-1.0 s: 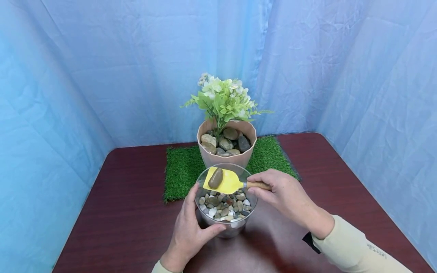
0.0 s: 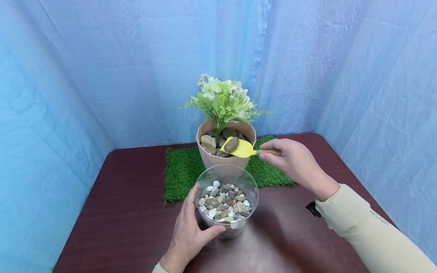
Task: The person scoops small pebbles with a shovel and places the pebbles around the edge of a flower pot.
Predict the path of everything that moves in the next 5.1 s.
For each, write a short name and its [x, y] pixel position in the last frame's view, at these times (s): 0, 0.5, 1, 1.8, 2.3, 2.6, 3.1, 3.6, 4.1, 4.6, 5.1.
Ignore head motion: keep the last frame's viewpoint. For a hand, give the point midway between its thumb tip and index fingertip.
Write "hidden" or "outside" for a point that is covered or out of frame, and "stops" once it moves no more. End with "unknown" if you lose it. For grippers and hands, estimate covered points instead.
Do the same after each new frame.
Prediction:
yellow shovel with wooden handle: [249, 150] [259, 143] [265, 140] [266, 138] [266, 137] [266, 137] [262, 139] [254, 153] [244, 177] [239, 185] [237, 188]
large oval brown pebble: [231, 144] [242, 138] [249, 135] [250, 135] [233, 144] stops
right hand: [261, 153] [270, 145] [274, 143] [275, 140] [276, 140] [277, 140] [273, 143] [268, 157] [257, 177] [251, 184] [250, 185]

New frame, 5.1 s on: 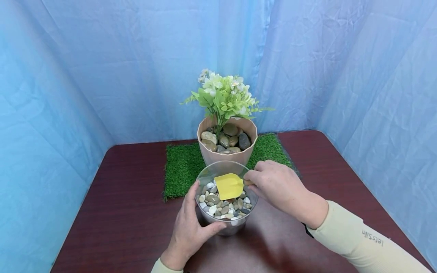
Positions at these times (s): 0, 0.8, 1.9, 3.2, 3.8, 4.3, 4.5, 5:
yellow shovel with wooden handle: [238, 185] [232, 188] [227, 191] [237, 172] [243, 154] [248, 143] [249, 141] [251, 136]
small gray-brown pebble: hidden [207, 196] [205, 192] [213, 166] [221, 146] [234, 135] [237, 132] hidden
right hand: [251, 183] [243, 190] [239, 194] [252, 178] [256, 159] [258, 148] [259, 144] [261, 139]

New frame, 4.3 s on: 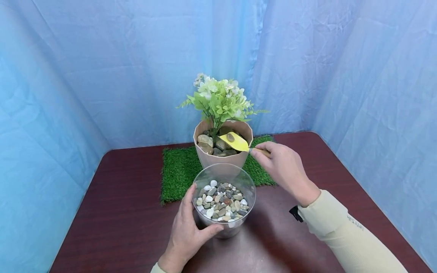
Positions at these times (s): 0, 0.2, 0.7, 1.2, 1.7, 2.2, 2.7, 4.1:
yellow shovel with wooden handle: [243, 146] [245, 143] [246, 138] [245, 138] [248, 137] [255, 141] [267, 141] [265, 180]
right hand: [254, 150] [255, 146] [256, 141] [255, 140] [258, 140] [266, 146] [277, 149] [274, 192]

